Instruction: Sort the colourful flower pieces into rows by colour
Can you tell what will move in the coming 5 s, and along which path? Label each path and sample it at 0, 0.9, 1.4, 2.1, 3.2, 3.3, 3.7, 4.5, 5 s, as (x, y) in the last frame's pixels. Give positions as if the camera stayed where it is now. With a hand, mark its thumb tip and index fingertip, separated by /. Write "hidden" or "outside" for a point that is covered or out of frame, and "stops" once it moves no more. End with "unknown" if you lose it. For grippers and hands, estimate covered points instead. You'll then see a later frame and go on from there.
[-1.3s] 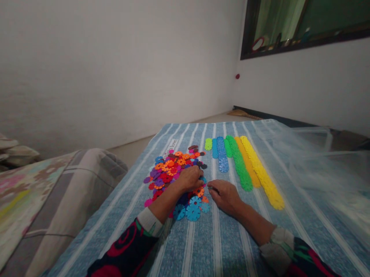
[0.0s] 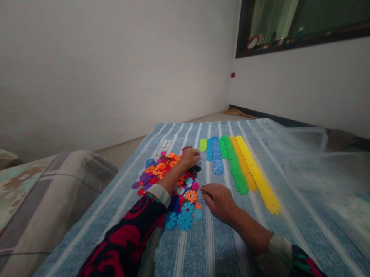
small blue flower piece: hidden hidden hidden (184, 192) (197, 171) (203, 166) (210, 158) (209, 158) (210, 161)
left hand: (198, 158)/(200, 159) (175, 194)/(177, 193) (183, 197)/(184, 199) (183, 196)/(182, 195) (193, 170)/(198, 172) (199, 165)/(204, 166) (207, 158)/(212, 158) (205, 160)/(208, 155) (185, 178)/(188, 179)

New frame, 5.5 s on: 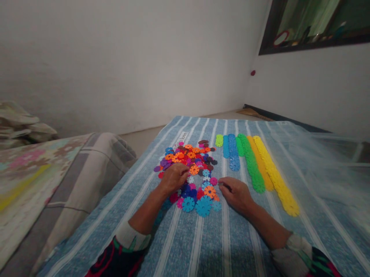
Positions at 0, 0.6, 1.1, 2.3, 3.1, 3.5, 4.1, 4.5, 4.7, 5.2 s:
small blue flower piece: hidden hidden (199, 170) (225, 153) (224, 156) stops
left hand: (188, 173)/(188, 177) (205, 173)/(206, 173) (194, 171)/(194, 172) (219, 153)/(222, 154) (191, 162)/(193, 163) (196, 173)/(194, 175) (198, 179)/(198, 179) (173, 168)/(175, 165) (183, 172)/(184, 166) (191, 173)/(193, 168)
right hand: (222, 186)/(216, 184) (222, 185)/(216, 183) (221, 187)/(216, 185) (205, 200)/(207, 196) (207, 200)/(208, 200) (208, 200)/(208, 201) (209, 200)/(206, 199) (211, 202)/(206, 199) stops

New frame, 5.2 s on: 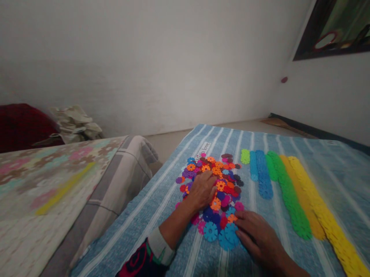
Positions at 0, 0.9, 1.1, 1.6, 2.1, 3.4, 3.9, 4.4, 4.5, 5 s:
large green flower piece: hidden hidden hidden hidden hidden (246, 215) (293, 207) (304, 224) (305, 228) (306, 234)
left hand: (215, 189)/(217, 183) (223, 194)/(221, 190) (219, 184)/(214, 176) (208, 177)/(209, 177) (200, 172)/(204, 172) (234, 203)/(240, 198) (213, 184)/(214, 182) (184, 172)/(185, 170) (183, 174)/(185, 172) (188, 182)/(190, 180)
right hand: (239, 231)/(233, 225) (239, 230)/(234, 224) (239, 230)/(233, 224) (239, 230)/(233, 224) (237, 226)/(232, 223) (246, 215)/(241, 205) (296, 205)/(286, 205) (312, 222)/(306, 224) (312, 223)/(307, 226) (269, 227)/(266, 229)

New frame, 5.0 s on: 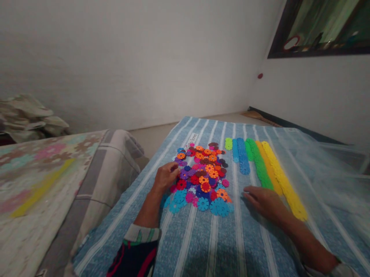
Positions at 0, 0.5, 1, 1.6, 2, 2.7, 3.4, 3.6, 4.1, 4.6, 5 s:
left hand: (179, 170)/(180, 168) (184, 176)/(184, 166) (178, 172)/(179, 163) (176, 169)/(177, 163) (175, 170)/(176, 162) (175, 169)/(175, 164) (173, 169)/(174, 167) (173, 168)/(174, 167) (174, 170)/(176, 169) (173, 169)/(175, 168) (182, 167)/(183, 165)
right hand: (246, 194)/(244, 197) (233, 197)/(231, 198) (234, 196)/(230, 196) stops

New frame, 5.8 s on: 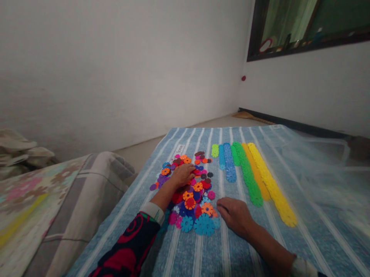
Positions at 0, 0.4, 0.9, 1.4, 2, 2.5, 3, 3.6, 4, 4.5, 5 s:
left hand: (193, 176)/(197, 173) (199, 180)/(201, 178) (184, 179)/(188, 181) (168, 192)/(170, 195) (189, 198)/(191, 195) (197, 205)/(203, 197) (202, 208)/(207, 197) (203, 207)/(208, 197) (181, 191)/(186, 189) (182, 196)/(177, 200) (179, 198)/(177, 198)

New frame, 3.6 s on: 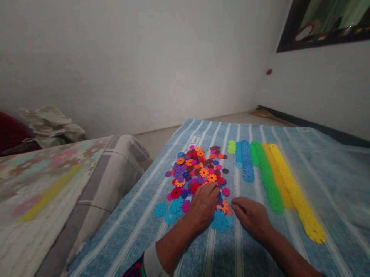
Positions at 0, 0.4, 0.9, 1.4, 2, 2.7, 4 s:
left hand: (216, 199)/(222, 191) (196, 180)/(200, 179) (195, 185)/(190, 188) (192, 186)/(190, 186) (188, 181)/(185, 186) (184, 178)/(182, 184) (188, 158)/(186, 160)

